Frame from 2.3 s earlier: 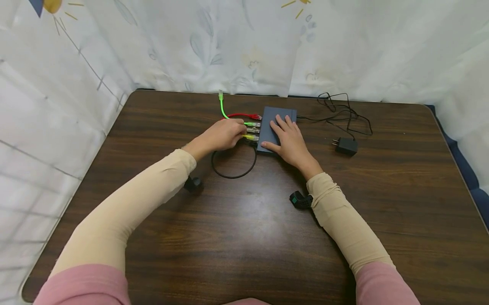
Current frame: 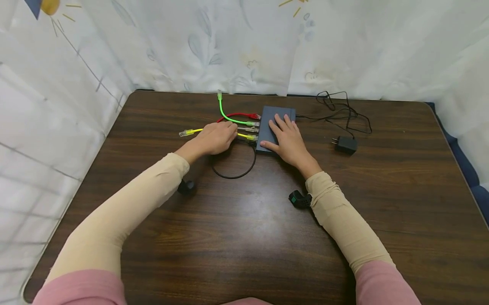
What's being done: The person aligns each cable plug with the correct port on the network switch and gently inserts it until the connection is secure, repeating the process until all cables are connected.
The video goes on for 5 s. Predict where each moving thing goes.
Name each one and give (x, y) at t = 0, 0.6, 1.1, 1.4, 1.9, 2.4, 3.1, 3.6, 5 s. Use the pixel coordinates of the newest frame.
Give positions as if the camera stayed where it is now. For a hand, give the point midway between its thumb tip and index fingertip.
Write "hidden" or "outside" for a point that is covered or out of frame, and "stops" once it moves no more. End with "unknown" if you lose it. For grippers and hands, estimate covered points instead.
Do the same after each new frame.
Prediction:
black cable with gray plug: (241, 128) (242, 128) (242, 128) (243, 128) (244, 128) (245, 129) (249, 128) (253, 127) (244, 127)
left hand: (227, 135) (228, 136) (228, 135) (229, 135) (230, 135) (230, 136) (238, 138) (240, 138) (232, 127)

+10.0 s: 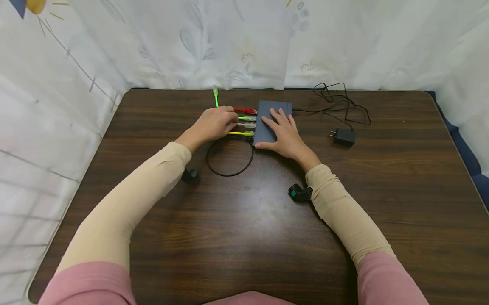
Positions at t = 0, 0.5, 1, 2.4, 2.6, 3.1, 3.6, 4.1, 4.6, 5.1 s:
left hand: (228, 124) (229, 123) (230, 124) (234, 124) (234, 124) (236, 126) stops

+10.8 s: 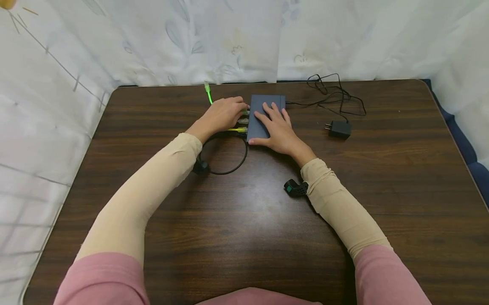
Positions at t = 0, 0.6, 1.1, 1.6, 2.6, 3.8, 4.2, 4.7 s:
green ethernet cable: (211, 103) (210, 98) (210, 98) (210, 98) (212, 98) (237, 113) stops
left hand: (239, 110) (230, 112) (228, 112) (229, 112) (230, 110) (226, 103) (231, 103) (233, 104)

